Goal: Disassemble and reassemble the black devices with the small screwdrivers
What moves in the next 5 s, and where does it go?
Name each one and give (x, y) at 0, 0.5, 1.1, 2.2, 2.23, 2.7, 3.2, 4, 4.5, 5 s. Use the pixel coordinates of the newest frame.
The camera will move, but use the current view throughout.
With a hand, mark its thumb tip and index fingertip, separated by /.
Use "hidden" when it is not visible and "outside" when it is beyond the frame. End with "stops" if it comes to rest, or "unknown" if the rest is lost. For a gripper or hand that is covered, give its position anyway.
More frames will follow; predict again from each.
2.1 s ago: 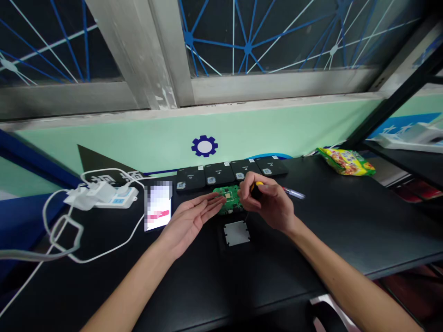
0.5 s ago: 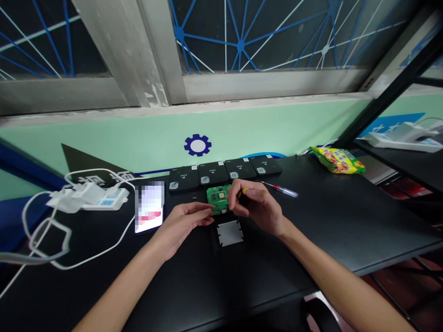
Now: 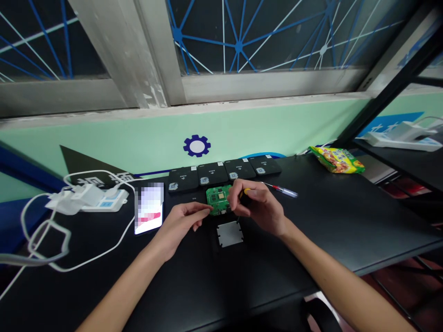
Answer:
left hand: (213, 211)/(213, 210) (214, 213)/(215, 214) (220, 226)/(220, 226) unknown
right hand: (246, 192)/(235, 209) (245, 193)/(234, 211) (239, 200)/(242, 201) (248, 183)/(238, 209) (248, 184)/(239, 210) (244, 197)/(240, 204) (239, 203)/(240, 198) (240, 205)/(248, 196) (242, 200)/(239, 207) (245, 187)/(243, 210)

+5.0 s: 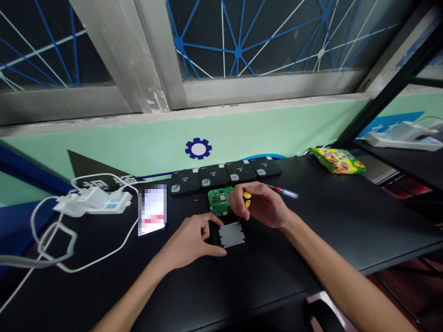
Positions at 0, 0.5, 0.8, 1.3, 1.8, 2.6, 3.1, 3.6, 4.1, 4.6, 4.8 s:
yellow and black screwdriver: (246, 202) (244, 205) (242, 203) (245, 197) (253, 194) (246, 195) (251, 192) (254, 191) (255, 190) (260, 191) (263, 193)
left hand: (227, 253)/(222, 230) (226, 253)/(221, 230) (227, 253)/(222, 230) (220, 213)/(223, 220) (217, 218)/(223, 213) (226, 224)/(229, 219) (224, 226)/(228, 220) (223, 220)/(224, 227) (224, 222)/(223, 223) (231, 227)/(230, 227) (225, 216)/(227, 218)
right hand: (246, 188)/(244, 211) (240, 200)/(239, 205) (238, 205)/(240, 207) (237, 197)/(240, 205) (258, 182)/(264, 203) (252, 187)/(257, 205) (256, 183)/(261, 201) (262, 179)/(268, 199) (264, 179)/(270, 201) (270, 175)/(274, 196) (270, 179)/(276, 196)

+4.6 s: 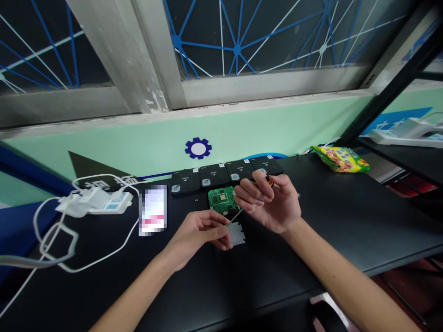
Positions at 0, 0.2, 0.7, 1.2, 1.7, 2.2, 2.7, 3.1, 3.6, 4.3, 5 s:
yellow and black screwdriver: (260, 191) (262, 193) (252, 201) (248, 208) (250, 216) (253, 215) (254, 225) (251, 215) (252, 229) stops
left hand: (230, 227)/(230, 227) (224, 216)/(227, 219) (219, 218)/(222, 213) (219, 215)/(219, 212) (216, 209)/(217, 214) (219, 221)/(221, 225) (223, 228)/(223, 230) stops
right hand: (269, 175)/(274, 196) (270, 179)/(276, 196) (252, 206)/(260, 217) (248, 214)/(251, 226) (248, 207)/(254, 228) (251, 208)/(249, 221) (260, 243)/(252, 225) (252, 202)/(251, 230) (261, 246)/(252, 227) (251, 216)/(251, 236) (251, 211)/(253, 241)

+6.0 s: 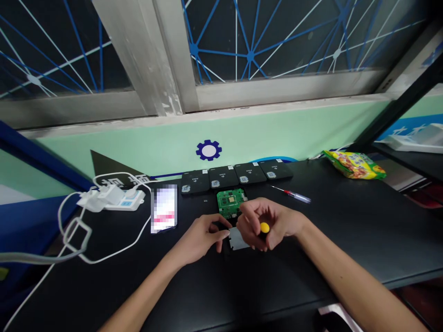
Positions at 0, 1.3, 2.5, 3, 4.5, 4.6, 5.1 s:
yellow and black screwdriver: (262, 231) (276, 189) (273, 193) (264, 198) (241, 224) (241, 223) (241, 220)
left hand: (232, 231)/(232, 232) (230, 213)/(228, 203) (234, 218)/(230, 214) (238, 232)/(229, 199) (232, 236)/(231, 235) (231, 236)/(231, 237) (231, 237)/(231, 239)
right hand: (276, 254)/(262, 234) (282, 169)/(291, 198) (274, 172)/(288, 202) (274, 188)/(272, 208) (246, 236)/(241, 219) (244, 235)/(242, 217) (245, 207)/(236, 228)

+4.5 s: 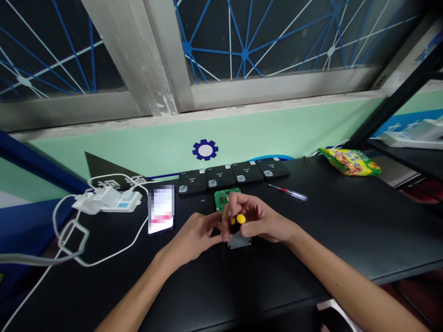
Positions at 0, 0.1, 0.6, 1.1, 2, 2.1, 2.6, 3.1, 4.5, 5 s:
yellow and black screwdriver: (237, 223) (237, 222) (237, 219) (237, 218) (234, 214) (232, 216) (234, 213) (238, 216) (239, 218) (233, 221)
left hand: (229, 236)/(228, 234) (228, 235)/(229, 236) (229, 236)/(229, 239) (226, 239)/(229, 240) (225, 240)/(228, 238) (226, 241)/(225, 238) (231, 251)/(228, 237) stops
right hand: (242, 236)/(238, 219) (240, 235)/(238, 217) (241, 206)/(232, 228) (240, 224)/(234, 213) (238, 203)/(230, 220) (238, 210)/(230, 214) (239, 200)/(228, 221) (242, 205)/(232, 217) (241, 202)/(233, 219) (236, 225)/(233, 215)

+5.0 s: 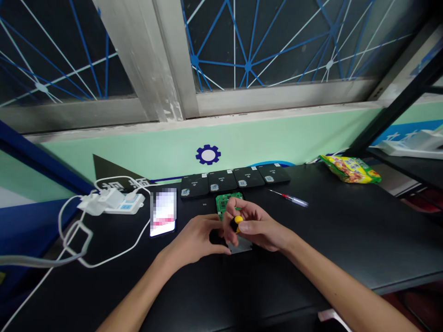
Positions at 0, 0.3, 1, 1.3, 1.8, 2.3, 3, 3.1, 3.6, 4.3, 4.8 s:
yellow and black screwdriver: (236, 224) (235, 222) (236, 224) (236, 223) (237, 224) (244, 199) (250, 192) (247, 193) (261, 190) (274, 202) (293, 216)
black device case with metal plate: (240, 244) (240, 244) (239, 244) (239, 244) (239, 243) (238, 242) (238, 243) (238, 243) (238, 244) (230, 223) (238, 186)
left hand: (234, 254)/(229, 245) (233, 254)/(227, 242) (234, 254)/(230, 243) (233, 254)/(229, 243) (233, 253)/(229, 242) (234, 252)/(232, 237) (239, 253)/(244, 237) (238, 254)/(239, 241) (236, 255)/(227, 248) (228, 231)/(218, 236) (207, 202)/(204, 196)
right hand: (239, 228)/(236, 219) (238, 212)/(230, 227) (239, 216)/(230, 229) (239, 221)/(232, 225) (238, 231)/(232, 223) (240, 196)/(236, 199) (249, 186)/(244, 187) (247, 187)/(243, 188) (258, 191)/(255, 185) (261, 199)/(256, 196) (245, 184)/(246, 183)

